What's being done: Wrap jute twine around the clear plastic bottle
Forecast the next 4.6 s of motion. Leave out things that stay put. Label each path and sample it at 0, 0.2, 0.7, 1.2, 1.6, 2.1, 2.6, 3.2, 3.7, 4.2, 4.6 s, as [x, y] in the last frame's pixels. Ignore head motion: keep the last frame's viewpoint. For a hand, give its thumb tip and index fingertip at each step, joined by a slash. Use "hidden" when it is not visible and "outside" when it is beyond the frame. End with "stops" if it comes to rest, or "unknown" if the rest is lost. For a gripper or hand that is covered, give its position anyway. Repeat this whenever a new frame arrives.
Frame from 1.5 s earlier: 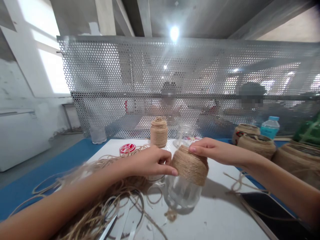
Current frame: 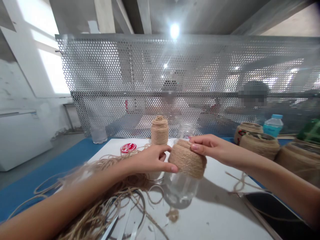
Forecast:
clear jar partly wrapped in jute twine: [185, 172] [183, 166] [185, 168] [191, 172] [191, 173] [194, 173] [193, 174] [198, 175] [189, 166] [190, 171] [193, 173]
left hand: [178, 172]/[175, 158] [178, 170]/[172, 157] [178, 169]/[174, 158] [186, 176]/[173, 158] [178, 170]/[176, 159] [178, 172]/[177, 157] [180, 170]/[177, 171] [187, 173]/[181, 171] [184, 168]/[175, 157] [185, 178]/[178, 160] [191, 185]/[174, 163]
right hand: [191, 149]/[189, 157] [191, 148]/[189, 155] [199, 150]/[198, 157] [190, 149]/[199, 163] [195, 152]/[207, 161] [201, 154]/[213, 161] [201, 152]/[213, 161] [196, 150]/[206, 163] [197, 148]/[205, 159] [202, 156]/[212, 166] [191, 151]/[201, 162]

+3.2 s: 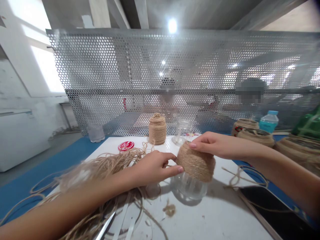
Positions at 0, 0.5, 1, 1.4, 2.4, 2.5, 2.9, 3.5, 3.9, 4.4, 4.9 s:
clear jar partly wrapped in jute twine: [194, 171] [185, 162] [186, 168] [189, 169] [193, 173] [193, 173] [193, 172] [192, 173] [186, 165] [184, 163] [183, 162]
left hand: [183, 170]/[177, 168] [180, 165]/[171, 154] [181, 174]/[175, 157] [187, 180]/[170, 160] [185, 180]/[175, 167] [186, 181]/[172, 167] [181, 174]/[171, 159] [182, 174]/[176, 165] [178, 164]/[170, 158] [176, 160]/[166, 164] [175, 159]/[163, 163]
right hand: [191, 147]/[201, 159] [192, 144]/[200, 156] [197, 152]/[207, 162] [187, 148]/[196, 158] [190, 149]/[204, 158] [187, 146]/[200, 157] [188, 146]/[202, 157] [190, 148]/[201, 157] [187, 138]/[189, 151] [192, 169]/[178, 136] [191, 164]/[177, 138]

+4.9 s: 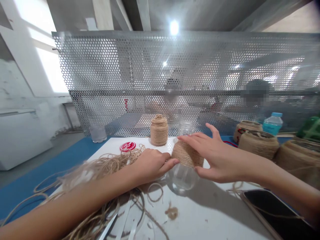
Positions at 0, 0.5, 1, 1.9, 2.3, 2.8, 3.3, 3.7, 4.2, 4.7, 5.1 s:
left hand: [177, 161]/[165, 164] [175, 158]/[165, 167] [181, 175]/[168, 162] [179, 175]/[177, 162] [180, 174]/[177, 160] [180, 173]/[177, 160] [179, 174]/[176, 160] [179, 175]/[175, 160] [179, 175]/[175, 160] [179, 175]/[174, 160] [180, 177]/[174, 161]
right hand: [194, 166]/[180, 140] [184, 160]/[179, 140] [182, 161]/[179, 141] [180, 152]/[180, 135] [239, 185]/[225, 172] [297, 222]/[286, 225] outside outside [308, 238]/outside outside [216, 168]/[210, 155]

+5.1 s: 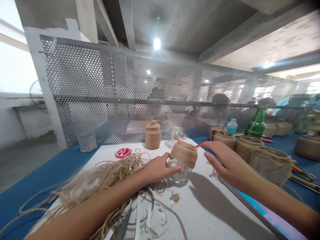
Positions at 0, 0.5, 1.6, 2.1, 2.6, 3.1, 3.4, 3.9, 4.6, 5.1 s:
clear jar partly wrapped in jute twine: [182, 162] [189, 164] [199, 171] [200, 171] [199, 173] [199, 174] [199, 175] [207, 171] [189, 160] [168, 148]
left hand: [179, 168]/[171, 158] [185, 178]/[176, 158] [188, 169]/[186, 172] [190, 166]/[187, 171] [188, 166]/[185, 169] [189, 167]/[184, 167] [190, 170]/[188, 159] [196, 172]/[189, 157] [184, 164]/[173, 156] [168, 150]/[158, 146]
right hand: [204, 154]/[199, 148] [193, 148]/[190, 160] [212, 164]/[202, 171] [212, 164]/[204, 172] [213, 168]/[207, 179] [214, 172]/[211, 183] [215, 176]/[214, 188] [224, 170]/[221, 182] [198, 150]/[196, 158] [172, 136]/[172, 141]

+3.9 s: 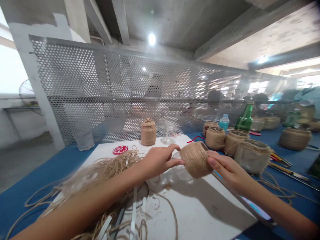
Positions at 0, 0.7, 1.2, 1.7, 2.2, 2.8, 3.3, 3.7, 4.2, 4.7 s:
clear jar partly wrapped in jute twine: [193, 162] [179, 153] [162, 144] [154, 142] [156, 141] [159, 141] [161, 138] [182, 150] outside [222, 238]
left hand: [184, 163]/[179, 151] [174, 157]/[166, 151] [161, 145]/[152, 142] [155, 142]/[145, 141] [155, 144]/[147, 142] [153, 143]/[150, 144] [158, 140]/[153, 132] [172, 152]/[159, 157] outside outside
right hand: [207, 159]/[205, 170] [185, 144]/[185, 152] [165, 132]/[165, 137] [156, 130]/[154, 134] [150, 131]/[155, 134] [157, 131]/[162, 132] [156, 125]/[160, 130] [171, 128]/[181, 131] [204, 190]/[217, 205] [206, 194]/[210, 209]

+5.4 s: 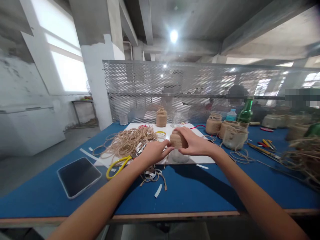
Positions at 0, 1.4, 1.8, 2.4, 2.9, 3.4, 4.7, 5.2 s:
clear jar partly wrapped in jute twine: [179, 146] [184, 149] [182, 147] [182, 148] [182, 148] [183, 149] [184, 154] [184, 152]
left hand: [172, 149]/[168, 147] [178, 151]/[171, 151] [174, 147]/[168, 152] [173, 146]/[168, 152] [173, 146]/[168, 153] [176, 148]/[170, 152] [181, 160]/[175, 134] [184, 158]/[175, 134]
right hand: [180, 150]/[174, 132] [185, 131]/[187, 138] [184, 149]/[177, 129] [185, 149]/[177, 129] [185, 150]/[176, 130] [184, 130]/[179, 134] [186, 137]/[186, 144] [180, 137]/[182, 143]

